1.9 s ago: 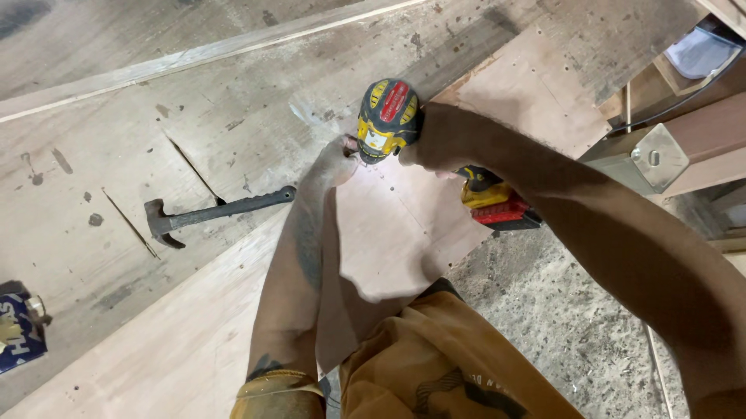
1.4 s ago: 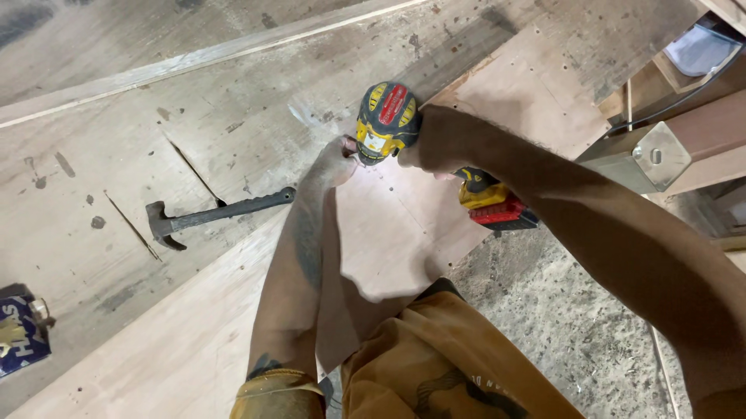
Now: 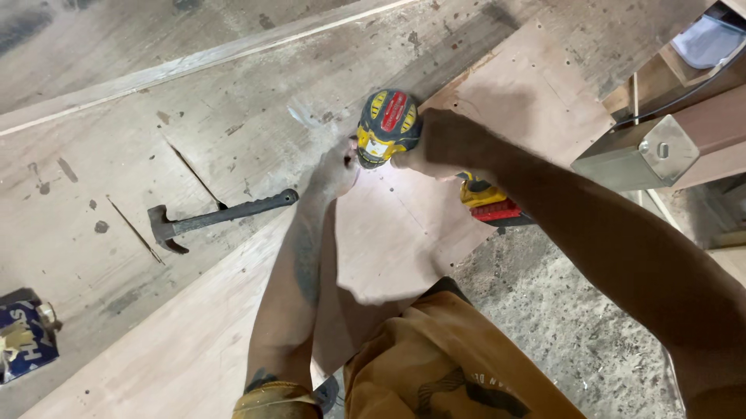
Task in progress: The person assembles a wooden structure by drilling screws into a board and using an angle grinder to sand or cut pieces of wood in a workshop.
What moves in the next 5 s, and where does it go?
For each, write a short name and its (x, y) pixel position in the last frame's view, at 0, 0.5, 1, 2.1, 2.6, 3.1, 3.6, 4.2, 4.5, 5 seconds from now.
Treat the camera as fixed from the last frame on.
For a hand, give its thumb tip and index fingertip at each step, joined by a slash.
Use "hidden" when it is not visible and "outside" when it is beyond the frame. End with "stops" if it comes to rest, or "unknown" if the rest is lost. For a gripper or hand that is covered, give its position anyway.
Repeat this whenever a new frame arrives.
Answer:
left hand: (357, 160)/(360, 154) (365, 168)/(369, 165) (365, 165)/(373, 163) (366, 155)/(361, 148) (371, 155)/(367, 149) (370, 155)/(368, 150) (370, 157)/(366, 151) (367, 160)/(361, 155) (365, 161)/(360, 157) (358, 162)/(360, 146)
right hand: (390, 163)/(411, 149) (385, 167)/(405, 151) (387, 162)/(411, 142) (409, 163)/(423, 153) (393, 160)/(411, 161) (399, 159)/(413, 155) (398, 165)/(406, 154) (401, 166)/(404, 157) (408, 171)/(411, 162) (411, 174)/(418, 164)

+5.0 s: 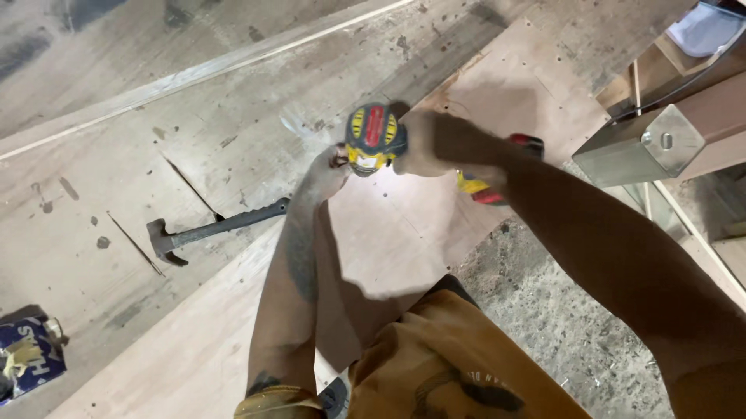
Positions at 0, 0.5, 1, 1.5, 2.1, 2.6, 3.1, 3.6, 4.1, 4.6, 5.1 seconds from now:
yellow and black cordless drill with red battery: (422, 149) (460, 181) (428, 169) (415, 160) (407, 160) (409, 164) (413, 167) (409, 169) stops
left hand: (354, 166)/(356, 150) (366, 168)/(360, 158) (360, 158)/(361, 154) (362, 159)/(363, 155) (357, 165)/(363, 161) (353, 168)/(357, 172) (359, 169)/(364, 171) (358, 171)/(362, 173) (354, 174)/(358, 175) (354, 175)/(357, 174) (360, 158)/(360, 150)
right hand: (402, 177)/(409, 167) (439, 189)/(454, 185) (404, 184)/(425, 184) (395, 181)/(405, 170) (377, 185)/(393, 171) (367, 179)/(390, 158) (369, 184)/(394, 162) (374, 177)/(395, 166) (369, 182)/(396, 166) (373, 176)/(396, 167) (378, 180)/(394, 172)

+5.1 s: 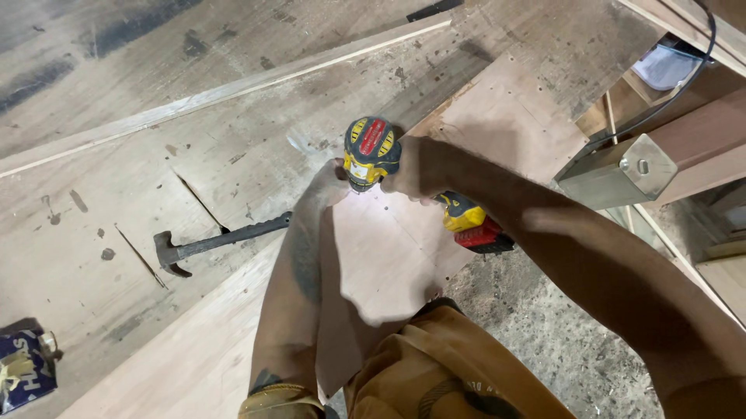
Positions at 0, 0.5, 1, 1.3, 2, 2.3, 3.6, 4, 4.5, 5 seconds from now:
yellow and black cordless drill with red battery: (411, 180) (411, 178) (414, 178) (414, 180) (412, 181) (413, 181) (427, 188) (532, 261) (537, 300) (557, 242)
left hand: (362, 175)/(361, 169) (360, 178)/(349, 168) (361, 175)/(352, 171) (360, 183)/(351, 174) (360, 184)/(350, 175) (362, 185)/(351, 174) (354, 186)/(349, 170) (364, 195)/(353, 168) (367, 189)/(353, 176) (385, 191)/(358, 183)
right hand: (386, 186)/(399, 180) (390, 190)/(403, 185) (394, 193)/(404, 183) (387, 196)/(399, 182) (392, 195)/(402, 183) (396, 194)/(403, 184) (415, 205)/(418, 186) (505, 273)/(510, 266) (525, 305)/(531, 293) (547, 260)/(550, 235)

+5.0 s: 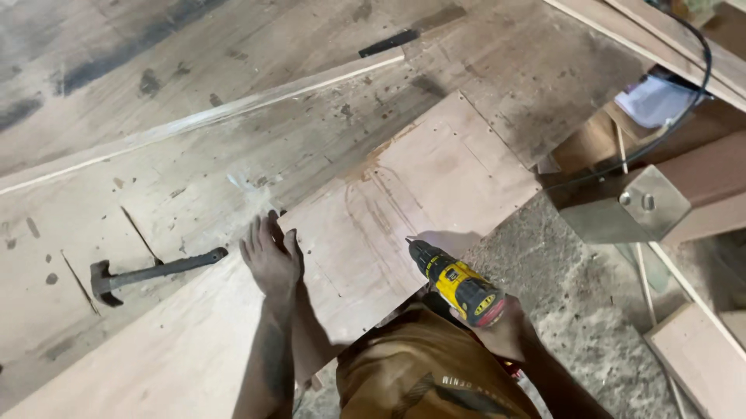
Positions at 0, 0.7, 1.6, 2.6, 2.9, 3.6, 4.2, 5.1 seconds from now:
yellow and black cordless drill with red battery: (469, 298) (356, 244) (362, 200) (315, 192) (288, 213) (278, 219) (280, 224) (301, 213)
left hand: (298, 233)/(277, 221) (333, 268)/(312, 257) (294, 212)/(248, 184) (293, 197)/(283, 216) (258, 219)/(240, 213) (231, 232)/(228, 216) (229, 234)/(226, 221) (271, 247)/(265, 249)
right hand: (453, 317)/(465, 288) (338, 260)/(352, 257) (407, 106)/(397, 108) (307, 208)/(323, 189) (292, 212)/(278, 224) (282, 235)/(288, 217) (268, 246)/(285, 227) (278, 239)/(293, 225)

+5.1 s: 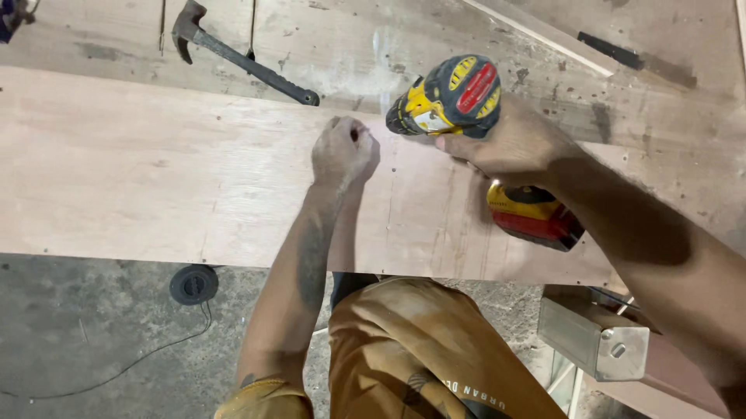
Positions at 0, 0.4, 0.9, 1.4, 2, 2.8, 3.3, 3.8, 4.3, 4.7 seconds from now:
yellow and black cordless drill with red battery: (478, 137) (460, 140) (438, 145) (465, 115) (408, 124) (408, 155) (478, 175) (432, 131) (454, 215) (500, 213)
left hand: (366, 132)/(358, 129) (354, 92)/(339, 78) (406, 106)/(410, 88) (411, 36)/(427, 38) (328, 90)/(357, 71) (337, 118)/(365, 98) (496, 107)/(493, 101) (371, 65)/(398, 58) (452, 155)/(458, 145) (344, 159)/(343, 155)
right hand: (438, 142)/(453, 140) (431, 146)/(434, 146) (417, 154)/(424, 159) (430, 129)/(451, 117) (391, 140)/(404, 135) (397, 176)/(406, 166) (447, 173)/(456, 182) (408, 139)/(420, 144) (435, 207)/(429, 233) (481, 210)/(485, 234)

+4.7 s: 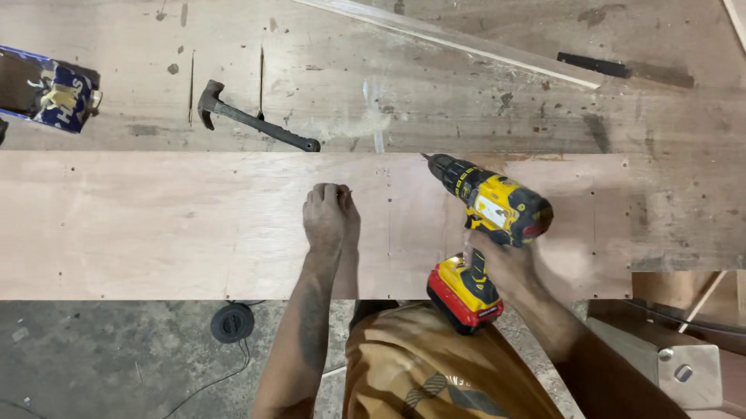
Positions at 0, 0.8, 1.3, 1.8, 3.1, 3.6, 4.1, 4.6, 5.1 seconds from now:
yellow and black cordless drill with red battery: (484, 233) (488, 234) (456, 193) (449, 189) (452, 172) (462, 160) (429, 164) (456, 187) (546, 215)
left hand: (345, 195)/(343, 192) (375, 178)/(379, 171) (379, 173)/(375, 170) (381, 174)/(378, 170) (413, 129)/(388, 143) unknown
right hand: (466, 231)/(471, 254) (468, 235)/(472, 263) (428, 194)/(438, 195) (422, 186)/(434, 185) (425, 180)/(436, 172) (423, 170)/(447, 157) (415, 185)/(421, 181) (442, 207)/(441, 187) (534, 232)/(536, 199)

